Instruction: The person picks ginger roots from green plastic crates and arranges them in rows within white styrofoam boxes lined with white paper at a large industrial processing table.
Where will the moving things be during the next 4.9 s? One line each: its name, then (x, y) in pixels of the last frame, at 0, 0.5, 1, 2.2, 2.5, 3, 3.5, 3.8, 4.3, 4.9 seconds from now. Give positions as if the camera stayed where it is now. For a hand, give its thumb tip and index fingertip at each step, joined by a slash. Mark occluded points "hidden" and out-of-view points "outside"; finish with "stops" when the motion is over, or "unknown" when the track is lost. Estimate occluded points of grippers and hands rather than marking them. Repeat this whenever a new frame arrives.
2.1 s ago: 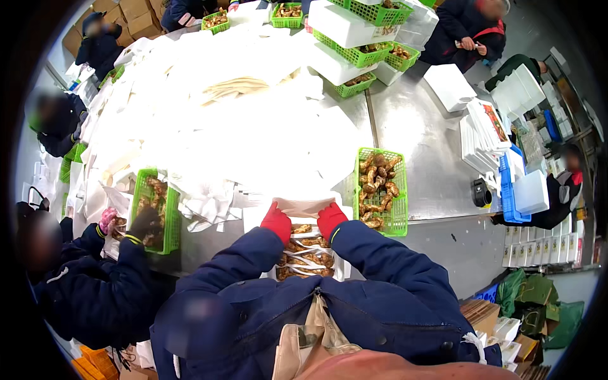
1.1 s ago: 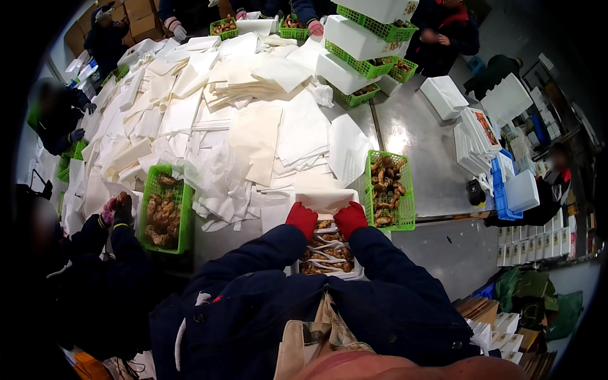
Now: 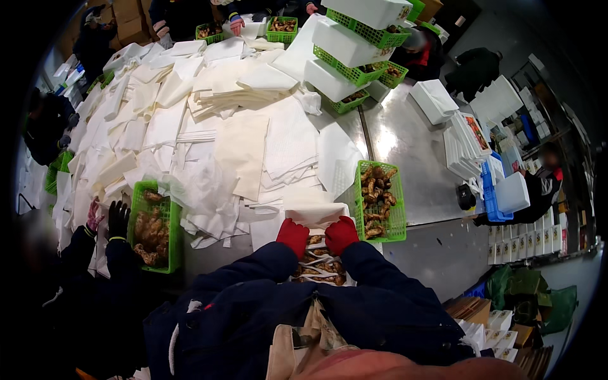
slender brown mushroom-like root: hidden hidden hidden hidden hidden (392, 204) (403, 207) (352, 214) (318, 227) (318, 224)
left hand: (304, 237)/(303, 235) (303, 234)/(302, 232) (304, 239)/(301, 235) (305, 244)/(301, 232) (303, 241)/(299, 231) (299, 241)/(296, 233) (301, 240)/(299, 235) (301, 238)/(301, 233) (301, 238)/(302, 236) (297, 223)/(301, 213)
right hand: (328, 237)/(332, 235) (329, 234)/(331, 233) (330, 234)/(330, 234) (398, 212)/(398, 209) (371, 236)/(375, 223) (382, 208)/(391, 205) (405, 208)/(411, 200) (346, 223)/(344, 214) (325, 228)/(321, 228) (313, 215)/(313, 218)

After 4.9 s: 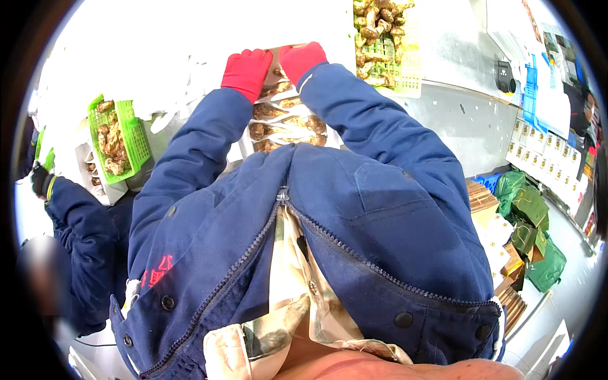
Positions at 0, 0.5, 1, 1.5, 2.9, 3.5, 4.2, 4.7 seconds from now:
brown mushroom-like root with thick cap: hidden hidden hidden hidden (381, 31) (273, 56) (346, 82) (357, 91)
left hand: (257, 73)/(261, 59) (272, 74)/(267, 75) (259, 78)/(260, 72) (251, 87)/(251, 83) (251, 88)/(244, 91) (235, 90)/(236, 79) (218, 124)/(215, 110) (211, 131)/(208, 118)
right hand: (281, 58)/(282, 62) (271, 58)/(273, 52) (265, 64)/(264, 62) (286, 81)/(288, 77) (382, 37)/(388, 26) (278, 62)/(269, 39) (347, 81)/(341, 64) (352, 100)/(353, 64)

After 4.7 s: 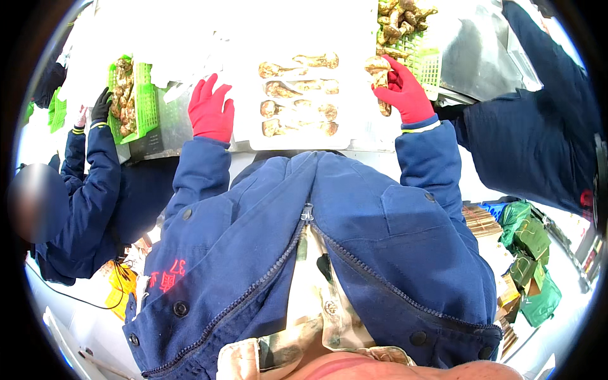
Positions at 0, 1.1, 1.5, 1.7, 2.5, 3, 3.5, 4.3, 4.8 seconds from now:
brown mushroom-like root with thick cap: (381, 83) (280, 53) (287, 59) (289, 58) (295, 51) stops
left hand: (229, 100)/(228, 86) (266, 61)/(265, 53) (275, 70)/(279, 58) (281, 64)/(283, 54) (280, 61)/(284, 47) (281, 62)/(285, 47) (280, 61)/(284, 47) (277, 70)/(280, 58) (281, 76)/(285, 62)
right hand: (375, 90)/(381, 58) (287, 52)/(285, 49) (300, 62)/(299, 56) (297, 54)/(298, 50) (380, 27)/(397, 28) (405, 62)/(417, 58) (388, 67)/(393, 46) (395, 68)/(395, 48) unknown

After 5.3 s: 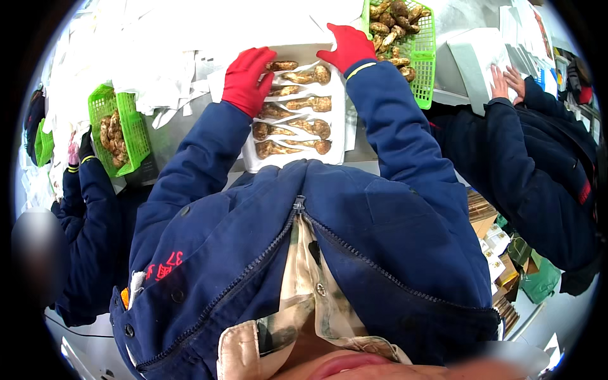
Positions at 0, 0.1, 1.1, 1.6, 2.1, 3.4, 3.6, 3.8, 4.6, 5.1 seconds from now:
brown mushroom-like root: hidden hidden hidden hidden hidden hidden (383, 26) (387, 28) (293, 60) (290, 56)
pleated white paper box liner: (295, 101) (291, 101) (292, 102) (293, 100) (282, 106) (290, 104) stops
left hand: (267, 71)/(268, 50) (257, 61)/(247, 38) (274, 61)/(279, 53) (273, 68)/(279, 61) (272, 73)/(273, 63) (256, 75)/(268, 57) (256, 78)/(267, 61) (273, 74)/(285, 58) (273, 77)/(277, 66) (275, 73)/(286, 59)
right hand: (319, 47)/(328, 23) (319, 45)/(321, 28) (321, 59)/(320, 54) (305, 67)/(302, 63) (291, 64)/(294, 61) (373, 39)/(374, 36) (375, 25)/(392, 30) (393, 26)/(405, 33) (325, 67)/(308, 59) (312, 67)/(303, 57)

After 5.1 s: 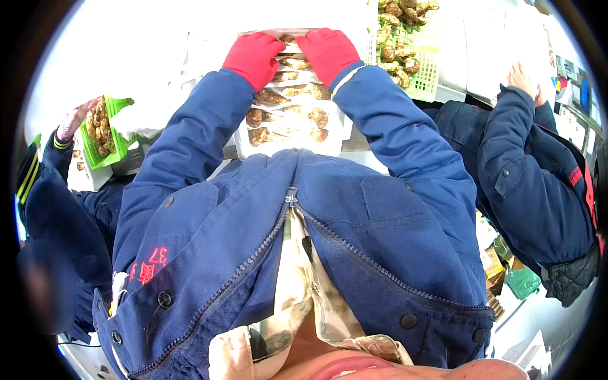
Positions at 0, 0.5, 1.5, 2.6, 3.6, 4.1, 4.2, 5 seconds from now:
brown mushroom-like root: (289, 39) (288, 39) (306, 40) (306, 40) hidden hidden hidden hidden
crumpled thin white paper sheet: hidden hidden (166, 115) (154, 127) (175, 87) (205, 60) (202, 60) (299, 89)
left hand: (271, 57)/(284, 42) (267, 55)/(278, 35) (272, 97)/(267, 61) (199, 123)/(173, 105) (165, 105)/(162, 91) (157, 95)/(163, 87) (159, 83)/(168, 73) (229, 99)/(193, 45)
right hand: (312, 52)/(303, 41) (304, 56)/(295, 42) (282, 89)/(277, 60) (297, 108)/(295, 79) (211, 38)/(224, 20) outside outside (395, 40)/(390, 24)

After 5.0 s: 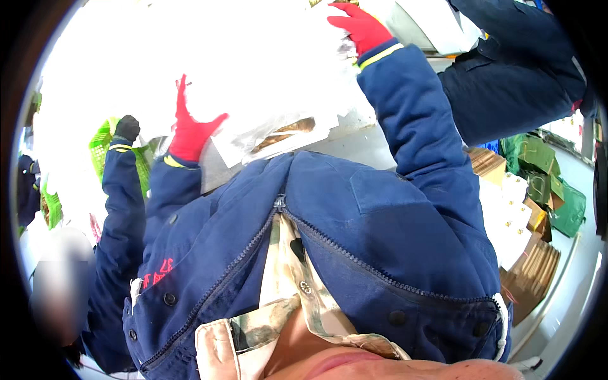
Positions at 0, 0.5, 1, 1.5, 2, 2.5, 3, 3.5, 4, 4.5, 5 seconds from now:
crumpled thin white paper sheet: (275, 81) (304, 64) (304, 77) (316, 91) (247, 72) (80, 153) (233, 101) (263, 94) (257, 98) (201, 138) (185, 149)
left hand: (226, 113)/(187, 76) (276, 49)/(267, 27) (242, 57)/(248, 48) (330, 117)/(339, 92) (210, 144)/(194, 130) (127, 142)/(147, 120) (180, 131)/(172, 112) (195, 117)/(204, 112) (195, 126)/(198, 120) (191, 120)/(196, 104) (144, 134)/(154, 117)
right hand: (335, 20)/(329, 12) (333, 25)/(326, 17) (338, 49)/(330, 55) (313, 66)/(316, 49) (248, 26)/(229, 9) unknown

